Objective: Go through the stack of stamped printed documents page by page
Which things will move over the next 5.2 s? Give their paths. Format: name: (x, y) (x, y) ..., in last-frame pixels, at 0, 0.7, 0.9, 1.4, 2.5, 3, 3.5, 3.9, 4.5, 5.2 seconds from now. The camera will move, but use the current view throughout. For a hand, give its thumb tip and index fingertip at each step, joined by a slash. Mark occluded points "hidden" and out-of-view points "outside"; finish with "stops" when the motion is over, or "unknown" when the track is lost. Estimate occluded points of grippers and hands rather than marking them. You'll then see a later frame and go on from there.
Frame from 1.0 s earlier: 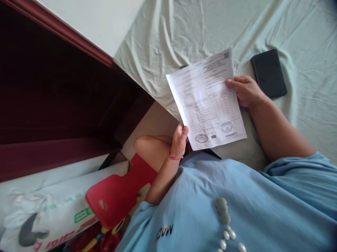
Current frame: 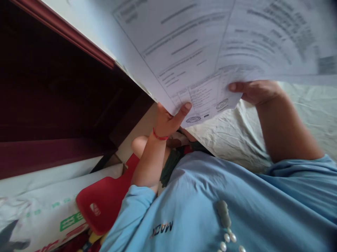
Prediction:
stack of stamped printed documents: (205, 74) (207, 98) (210, 110) (215, 108) (214, 113) (216, 109) (215, 111) (208, 113) (213, 125) (215, 132)
left hand: (188, 104)/(182, 86) (186, 109)/(192, 107) (184, 111)/(193, 113) (192, 118)/(195, 117) (183, 116)/(200, 117) (193, 132)/(196, 136) (193, 139)/(197, 141) (180, 114)/(186, 114) (185, 106)/(194, 108) (194, 105)/(199, 112)
right hand: (226, 90)/(225, 78) (224, 99)/(221, 99) (223, 109)/(221, 107) (228, 109)/(224, 110) (226, 113)/(227, 112) (227, 111)/(229, 112) (227, 113)/(227, 114) (223, 117)/(223, 118) (230, 106)/(229, 108) (194, 95)/(183, 95)

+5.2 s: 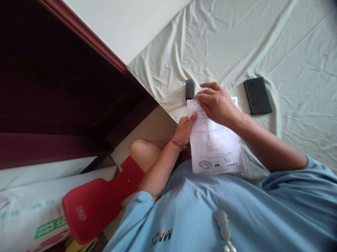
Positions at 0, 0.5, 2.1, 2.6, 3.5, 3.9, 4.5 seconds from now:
stack of stamped printed documents: (216, 137) (217, 137) (212, 130) stops
left hand: (198, 110)/(202, 118) (198, 109)/(202, 119) (188, 105)/(185, 107) (188, 104)/(185, 105) unknown
right hand: (199, 101)/(188, 101) (198, 103)/(189, 103) (195, 98)/(196, 103) (195, 97)/(195, 101) (201, 100)/(185, 97) (201, 101)/(186, 100) (201, 98)/(188, 94)

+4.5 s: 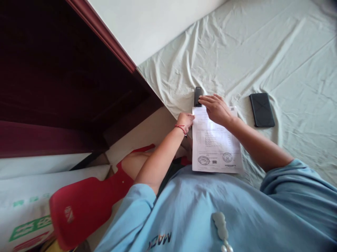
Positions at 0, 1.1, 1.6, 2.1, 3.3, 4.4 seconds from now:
stack of stamped printed documents: (216, 139) (217, 145) (217, 137) (210, 137) (215, 132) (215, 132)
left hand: (196, 116)/(196, 118) (195, 123)/(193, 127) unknown
right hand: (208, 106)/(196, 101) (229, 134)/(231, 136) (229, 129)/(229, 130) (227, 128)/(223, 130) (229, 130)/(225, 127) (230, 130)/(226, 127)

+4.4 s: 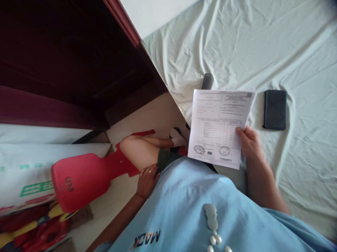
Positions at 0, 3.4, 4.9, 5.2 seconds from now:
right hand: (235, 128)/(231, 124) (239, 130)/(234, 127) (238, 130)/(238, 135) (242, 132)/(247, 143)

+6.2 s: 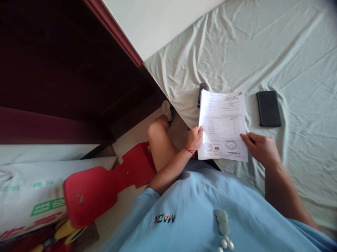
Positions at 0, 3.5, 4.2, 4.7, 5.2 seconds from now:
stack of stamped printed documents: (223, 126) (209, 124) (213, 122) (215, 127) (212, 129)
right hand: (241, 136)/(252, 146) (231, 123)/(232, 128) (223, 116)/(223, 118) (257, 114)/(290, 104) (254, 112)/(281, 102)

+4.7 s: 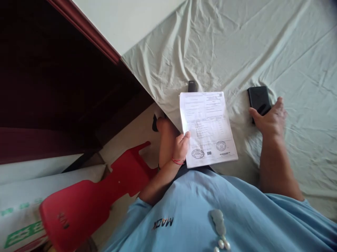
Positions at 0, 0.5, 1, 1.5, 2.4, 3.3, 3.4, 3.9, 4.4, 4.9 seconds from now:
black smartphone: (260, 104) (260, 104) (246, 112) (244, 114) stops
right hand: (249, 111)/(280, 99) (246, 109)/(271, 97) (236, 117)/(253, 107) (245, 119)/(247, 110) (254, 117)/(253, 118) (244, 122)/(240, 120) (243, 122)/(239, 121) (242, 122)/(239, 120) (242, 122)/(239, 121) (243, 122)/(248, 113)

